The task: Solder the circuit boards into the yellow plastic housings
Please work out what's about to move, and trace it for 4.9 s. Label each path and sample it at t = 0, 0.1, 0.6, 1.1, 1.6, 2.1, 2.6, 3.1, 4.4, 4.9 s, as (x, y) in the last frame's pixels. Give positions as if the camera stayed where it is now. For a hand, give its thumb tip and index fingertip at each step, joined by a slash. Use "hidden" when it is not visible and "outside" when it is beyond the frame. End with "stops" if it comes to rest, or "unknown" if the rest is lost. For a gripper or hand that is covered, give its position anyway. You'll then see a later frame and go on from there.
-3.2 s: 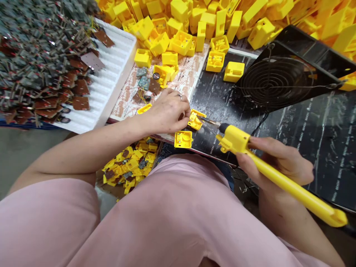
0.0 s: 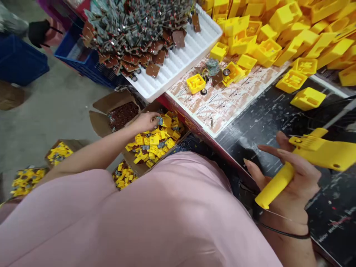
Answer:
yellow soldering gun: (305, 157) (307, 157) (344, 176) (302, 149) (300, 165) (336, 176) (305, 168) (286, 142) (268, 131) (291, 145)
yellow plastic housing: hidden hidden hidden (232, 124) (247, 111) (252, 107) (244, 118) (234, 136) stops
yellow plastic housing: hidden hidden hidden (253, 136) (256, 138) (256, 143) (254, 141) (252, 142) hidden (271, 135)
yellow plastic housing: hidden hidden hidden (270, 155) (269, 162) (266, 165) (277, 164) hidden (289, 161) (289, 161)
wired brown and green circuit boards: hidden hidden hidden hidden hidden hidden hidden hidden (219, 115) (211, 108)
left hand: (158, 123)/(160, 119) (162, 129)/(162, 123) (239, 81)/(248, 57) (232, 136)/(262, 113) (239, 134)/(264, 128) (261, 134)/(253, 130) (241, 122)/(258, 117) (232, 130)/(252, 136) (209, 113)/(209, 120) (213, 111)/(220, 97)
right hand: (237, 162)/(272, 149) (242, 159)/(269, 149) (278, 162)/(298, 164) (248, 153)/(271, 141) (250, 161)/(270, 151) (281, 164)/(296, 160) (263, 166)/(276, 155) (251, 149)/(261, 137) (230, 139)/(243, 127) (243, 143)/(258, 138)

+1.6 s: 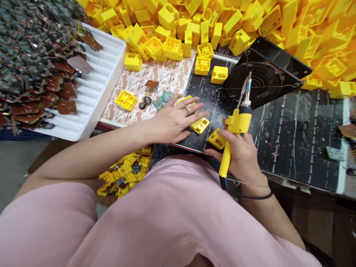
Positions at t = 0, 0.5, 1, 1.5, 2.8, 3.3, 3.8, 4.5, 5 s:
yellow soldering gun: (235, 130) (254, 128) (240, 130) (219, 117) (202, 115) (218, 121) (259, 142) (226, 154) (240, 150)
yellow plastic housing: (185, 103) (186, 99) (187, 110) (186, 129) stops
yellow plastic housing: (199, 125) (203, 127) (202, 126) (201, 128) hidden (204, 119) (208, 121) stops
yellow plastic housing: (217, 139) (215, 143) (223, 138) hidden (223, 133) stops
wired brown and green circuit boards: hidden hidden hidden hidden (164, 120) (154, 117) hidden hidden hidden
left hand: (189, 126)/(203, 112) (203, 118)/(200, 116) (187, 114)/(197, 103) (181, 126)/(199, 122) (150, 124)/(158, 127) (155, 119)/(155, 103) (171, 121)/(174, 124) (176, 126)/(173, 130) (176, 126)/(173, 130)
right hand: (207, 144)/(213, 130) (225, 136)/(228, 129) (218, 142)/(219, 130) (202, 134)/(202, 122) (183, 135)/(183, 122) (192, 134)/(195, 127) (249, 160)/(268, 121) (218, 157)/(221, 158) (228, 155)/(233, 154)

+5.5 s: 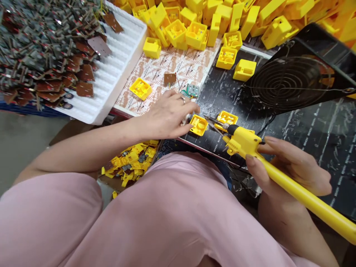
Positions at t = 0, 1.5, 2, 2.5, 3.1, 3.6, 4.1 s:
yellow soldering gun: hidden hidden hidden (264, 128) (266, 106) (229, 89) (298, 146)
yellow plastic housing: (141, 88) (141, 88) (141, 88) (142, 84) (211, 103) (211, 106) (209, 111)
left hand: (189, 121)/(191, 115) (191, 119)/(188, 122) (193, 119)/(190, 120) (152, 88)/(149, 77) (186, 83)/(197, 91) (195, 99)/(197, 105) (198, 106)/(197, 111)

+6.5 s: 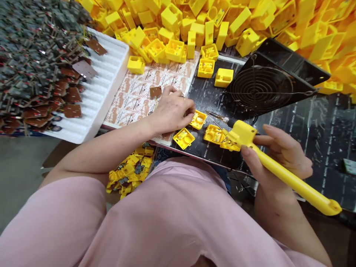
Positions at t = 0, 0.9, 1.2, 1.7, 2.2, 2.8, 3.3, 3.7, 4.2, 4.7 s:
yellow soldering gun: hidden (239, 141) (246, 141) (231, 123) (211, 77) (215, 62) (209, 93) (254, 111) (252, 133) (231, 141)
yellow plastic housing: (197, 119) (197, 121) (199, 120) (194, 128) stops
yellow plastic housing: (214, 133) (214, 133) (214, 133) (214, 135) (200, 98) (196, 105) (196, 111) stops
left hand: (190, 112)/(190, 115) (191, 113)/(191, 115) (191, 112)/(190, 115) (194, 108)/(201, 108) (156, 91)/(166, 92) (173, 97)/(179, 95) (172, 97)/(175, 98) (180, 107)/(186, 106) (184, 110)/(185, 112) (185, 112)/(186, 114)

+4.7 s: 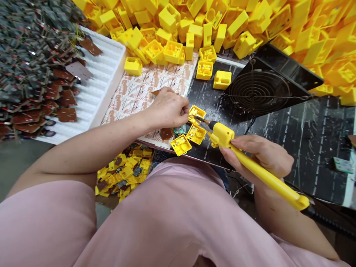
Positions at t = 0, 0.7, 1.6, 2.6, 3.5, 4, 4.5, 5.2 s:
yellow soldering gun: (231, 144) (238, 140) (242, 138) (296, 145) (199, 66) (188, 66) (192, 66) (208, 97)
yellow plastic housing: (228, 146) (228, 146) (228, 146) (228, 146) (193, 92) (185, 92) (184, 99) (187, 107)
left hand: (185, 114)/(185, 116) (184, 114)/(184, 116) (189, 107)/(190, 110) (187, 107)/(187, 108) (165, 98)/(171, 99) (166, 109)/(166, 108) (167, 99)/(170, 99) (174, 101)/(177, 102)
right hand: (220, 144)/(229, 145) (226, 142)/(237, 148) (230, 138)/(240, 131) (252, 163)/(262, 141) (192, 102)/(185, 84) (178, 98)/(180, 83) (178, 98)/(179, 81) unknown

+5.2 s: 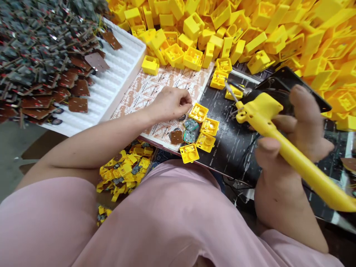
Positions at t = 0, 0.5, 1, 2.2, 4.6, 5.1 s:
yellow soldering gun: (223, 107) (234, 133) (248, 131) (234, 140) (283, 165) (341, 189)
left hand: (188, 105)/(189, 107) (190, 105)/(189, 108) (190, 106)/(190, 108) (189, 110)/(187, 113) (154, 145)/(152, 132) (242, 82)/(236, 85)

